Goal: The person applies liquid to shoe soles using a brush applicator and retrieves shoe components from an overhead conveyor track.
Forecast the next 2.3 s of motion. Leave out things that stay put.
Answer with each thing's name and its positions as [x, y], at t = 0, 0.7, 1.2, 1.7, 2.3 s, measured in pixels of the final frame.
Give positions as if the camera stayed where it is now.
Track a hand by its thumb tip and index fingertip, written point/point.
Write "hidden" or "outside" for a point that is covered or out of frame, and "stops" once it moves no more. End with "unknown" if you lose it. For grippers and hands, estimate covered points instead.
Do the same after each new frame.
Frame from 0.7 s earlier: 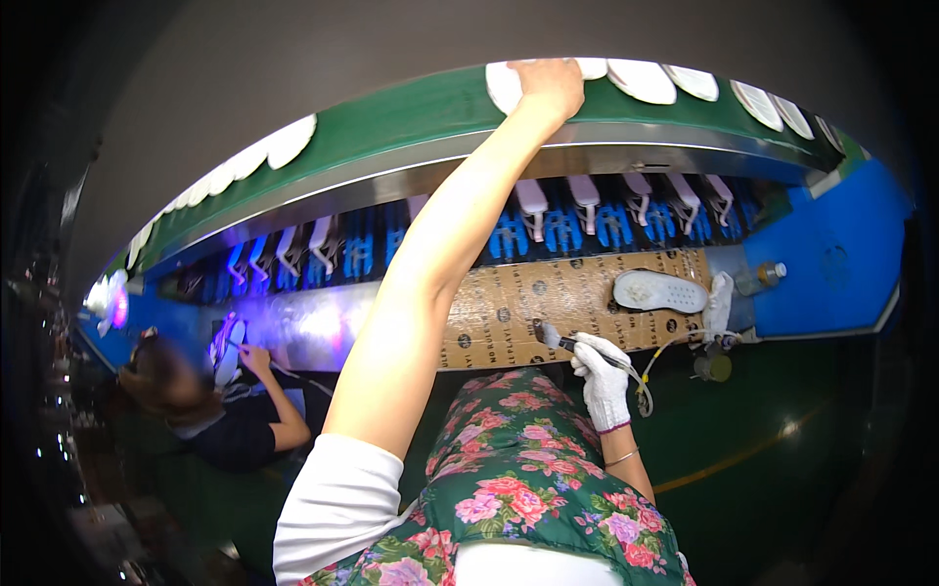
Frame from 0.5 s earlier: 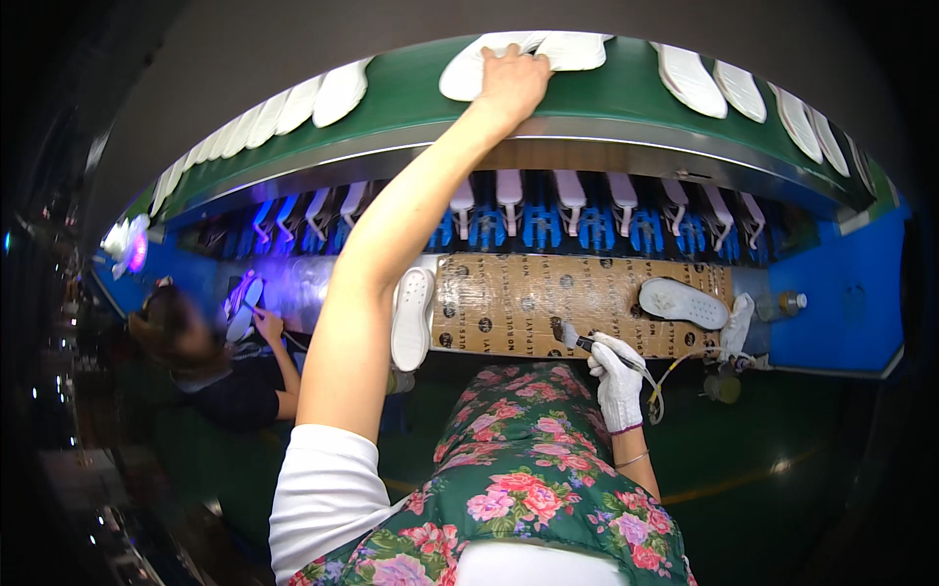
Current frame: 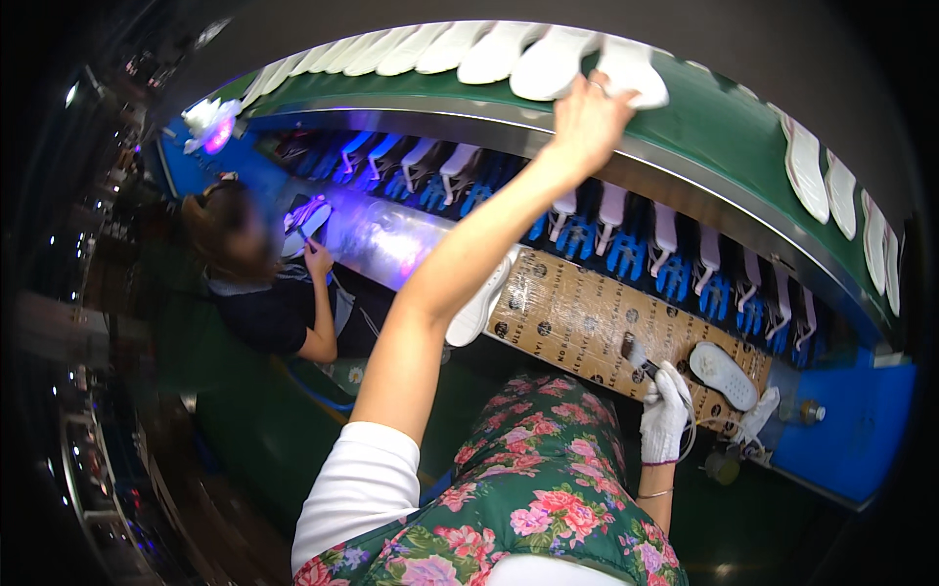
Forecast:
brush applicator with hose: [647, 365] [660, 334] [603, 329] [601, 331] [585, 313]
white shoe sole: [631, 70] [546, 332] [563, 351] [592, 344] [559, 314]
left hand: [625, 114]/[627, 95] [517, 234]/[539, 237] [523, 309]/[598, 345] [556, 310]/[611, 306] [502, 280]/[589, 289]
right hand: [661, 374]/[664, 362] [676, 349]/[680, 330] [620, 341]/[621, 325] [600, 350]/[601, 326] [587, 354]/[589, 333]

